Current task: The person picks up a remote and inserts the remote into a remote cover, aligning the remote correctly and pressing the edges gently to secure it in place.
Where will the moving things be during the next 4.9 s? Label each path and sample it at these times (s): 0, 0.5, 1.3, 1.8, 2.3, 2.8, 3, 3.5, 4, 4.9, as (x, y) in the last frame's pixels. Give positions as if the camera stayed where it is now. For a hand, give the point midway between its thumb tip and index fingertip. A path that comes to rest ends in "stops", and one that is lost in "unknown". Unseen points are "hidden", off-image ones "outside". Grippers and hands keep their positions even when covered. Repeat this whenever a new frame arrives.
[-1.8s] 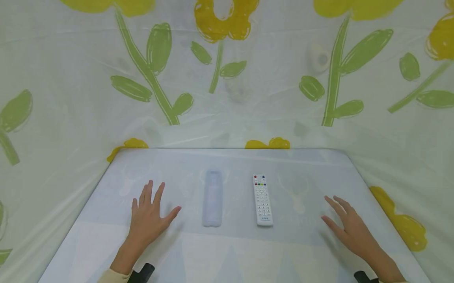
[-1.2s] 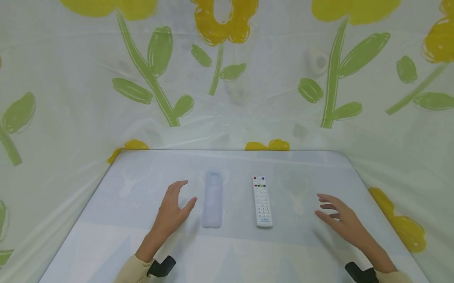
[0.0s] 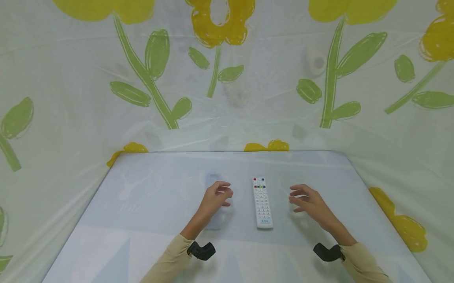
white remote control: (262, 203) (262, 203) (260, 202) (260, 199) (260, 197) (258, 197) (259, 196) (258, 192) (252, 187) (235, 179)
left hand: (230, 189) (245, 190) (252, 193) (252, 191) (252, 187) (251, 185) (251, 183) (250, 179) (243, 174) (229, 172)
right hand: (289, 194) (279, 191) (266, 194) (265, 192) (265, 188) (264, 188) (265, 186) (264, 182) (257, 176) (239, 167)

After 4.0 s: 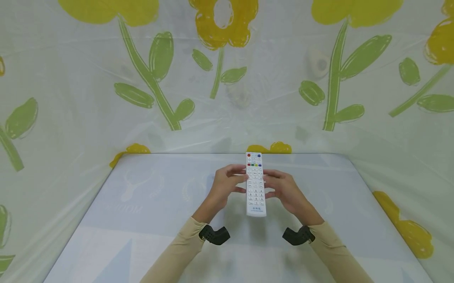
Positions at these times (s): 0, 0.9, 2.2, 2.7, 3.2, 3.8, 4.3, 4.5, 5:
white remote control: (255, 184) (239, 177) (229, 171) (224, 168) (222, 166) stops
left hand: (246, 171) (232, 170) (221, 162) (215, 162) (213, 161) stops
right hand: (260, 174) (242, 165) (235, 163) (230, 160) (226, 158) (224, 156) stops

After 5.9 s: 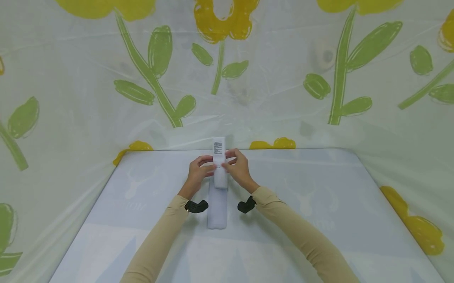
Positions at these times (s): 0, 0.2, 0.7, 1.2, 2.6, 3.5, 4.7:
left hand: (213, 162) (212, 162) (210, 164) (209, 164) (207, 162) (206, 166) (208, 181)
right hand: (222, 159) (222, 160) (222, 172) (223, 188) (222, 187) (216, 184) (219, 178)

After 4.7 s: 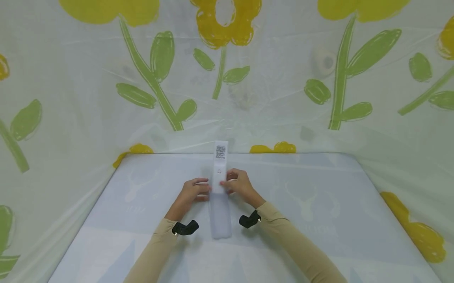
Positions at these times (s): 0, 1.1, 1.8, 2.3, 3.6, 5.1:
white remote control: (220, 168) (239, 144) (242, 146) (243, 150) (244, 153) (246, 156)
translucent remote cover: (220, 209) (235, 190) (237, 189) (231, 189) (229, 201) (238, 198)
left hand: (208, 185) (224, 165) (228, 164) (226, 163) (235, 165) (233, 170)
right hand: (220, 182) (239, 153) (243, 154) (242, 160) (247, 179) (250, 155)

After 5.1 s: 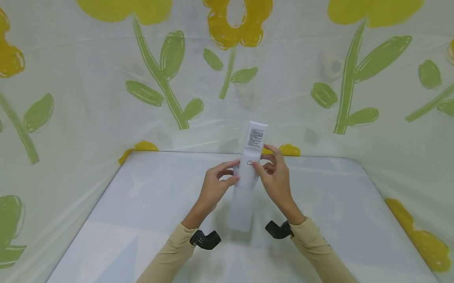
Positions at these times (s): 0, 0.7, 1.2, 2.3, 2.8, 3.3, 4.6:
white remote control: (252, 156) (246, 163) (247, 162) (243, 164) (243, 164) (244, 165) (251, 168)
translucent remote cover: (243, 197) (242, 196) (238, 197) (236, 207) (236, 205) (241, 199) (247, 201)
right hand: (256, 155) (248, 164) (249, 165) (251, 184) (251, 182) (254, 169) (255, 160)

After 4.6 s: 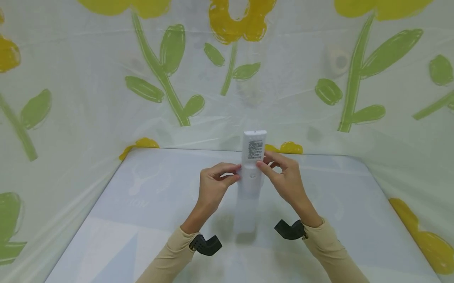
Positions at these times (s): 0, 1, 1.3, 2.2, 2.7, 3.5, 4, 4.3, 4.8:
white remote control: (253, 167) (248, 169) (249, 167) (252, 174) (251, 173) (261, 172) (258, 176) (260, 175) (254, 179)
translucent remote cover: (248, 200) (253, 201) (250, 206) (243, 211) (244, 211) (250, 211) (247, 206) (249, 209) (254, 210)
left hand: (239, 172) (243, 166) (242, 165) (247, 167) (246, 168) (243, 179) (241, 178) (244, 179) (247, 175)
right hand: (256, 159) (259, 170) (260, 180) (259, 191) (262, 174) (268, 162) (264, 169) (267, 168) (262, 172)

